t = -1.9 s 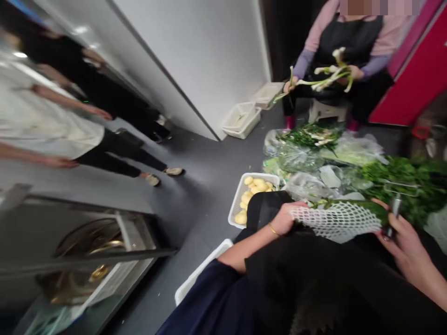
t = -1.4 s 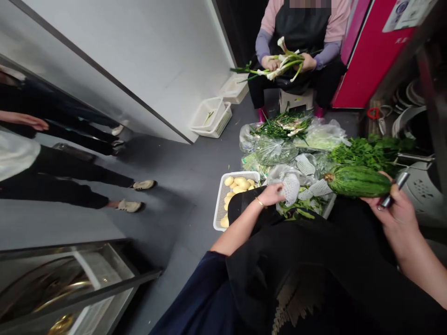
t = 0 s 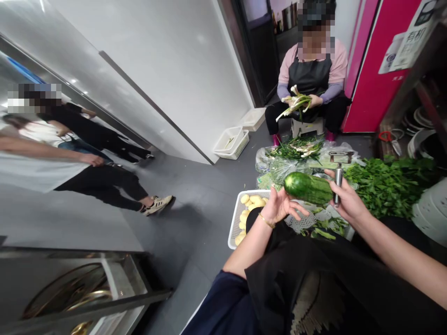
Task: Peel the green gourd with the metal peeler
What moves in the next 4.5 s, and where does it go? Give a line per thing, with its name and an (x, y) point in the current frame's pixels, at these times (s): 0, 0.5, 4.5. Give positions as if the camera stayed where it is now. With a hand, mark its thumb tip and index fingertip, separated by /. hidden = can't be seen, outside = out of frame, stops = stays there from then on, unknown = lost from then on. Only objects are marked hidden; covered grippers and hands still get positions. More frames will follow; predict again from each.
green gourd: (308, 188) (285, 197) hidden
metal peeler: (338, 181) (313, 187) (333, 234)
left hand: (287, 190)/(301, 186) (281, 199)/(281, 186) unknown
right hand: (326, 184)/(322, 172) (311, 197)/(307, 191) (340, 235)/(326, 219)

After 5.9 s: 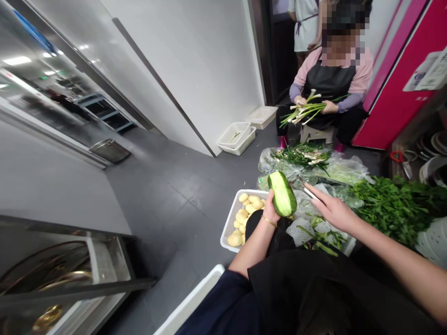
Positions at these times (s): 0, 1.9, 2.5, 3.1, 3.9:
green gourd: (282, 194) (293, 206) (298, 216) (292, 207) (279, 192)
metal peeler: (307, 191) (314, 198) (319, 196) (308, 191) (315, 215)
left hand: (272, 190)/(283, 191) (288, 210)/(291, 195) (287, 210)/(297, 205) (283, 204)/(290, 198) (271, 187)/(278, 183)
right hand: (313, 202)/(305, 187) (325, 216)/(314, 195) (332, 214)/(321, 193) (324, 211)/(314, 191) (326, 232)/(316, 213)

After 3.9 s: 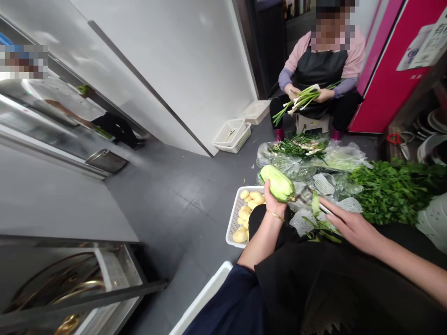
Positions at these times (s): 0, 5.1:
metal peeler: (314, 202) (288, 192)
right hand: (326, 218)/(315, 201) (309, 210)/(295, 196)

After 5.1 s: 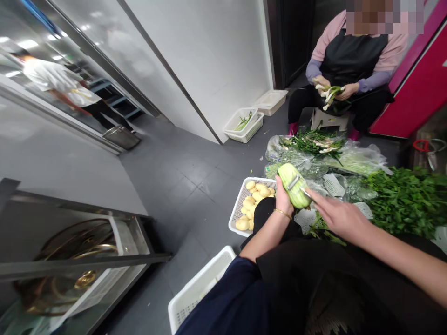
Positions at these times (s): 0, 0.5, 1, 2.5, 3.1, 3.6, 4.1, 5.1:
green gourd: (294, 185) (297, 185) (293, 181) (309, 198) (306, 196) (303, 192) (298, 186) (301, 194)
metal peeler: (301, 188) (313, 179) (355, 230) (328, 173) (332, 182) (319, 176) (317, 184) (328, 181)
left hand: (277, 176)/(293, 174) (280, 176)/(295, 173) (275, 173)/(292, 171) (304, 192)/(311, 186) (307, 192)/(302, 178) (298, 182)/(301, 178) (289, 175)/(296, 174) (293, 187)/(300, 183)
right hand: (321, 209)/(308, 193) (329, 196)/(316, 180) (371, 234)/(352, 216) (337, 184)/(328, 169) (348, 198)/(336, 180) (335, 193)/(324, 178) (336, 203)/(324, 186) (341, 192)/(328, 177)

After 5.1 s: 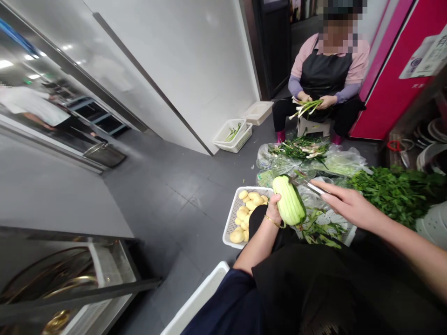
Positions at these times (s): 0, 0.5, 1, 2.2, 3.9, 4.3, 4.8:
green gourd: (289, 200) (284, 193) (277, 189) hidden (279, 189) (274, 188) (282, 197)
metal peeler: (312, 186) (304, 190) (305, 202) (336, 223) (318, 206) (307, 202) (292, 177)
left hand: (281, 194)/(288, 189) (272, 184)/(282, 181) (265, 184)/(272, 178) unknown
right hand: (323, 195)/(312, 182) (321, 208)/(309, 192) (323, 221)/(312, 202) (351, 234)/(335, 217) (328, 221)/(316, 203) (325, 227)/(313, 208) (307, 188)/(298, 175)

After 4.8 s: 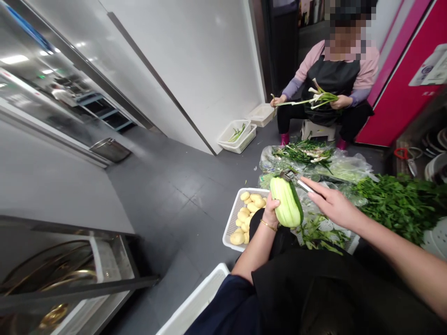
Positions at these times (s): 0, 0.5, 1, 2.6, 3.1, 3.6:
green gourd: (286, 202) (308, 214) (299, 215) (293, 203) (286, 194) hidden
metal peeler: (298, 181) (308, 188) (319, 196) (318, 192) (333, 220) (335, 230)
left hand: (282, 202)/(283, 186) (302, 213)/(305, 195) (295, 216)/(299, 198) (289, 202)/(294, 195) (279, 196)/(285, 187) unknown

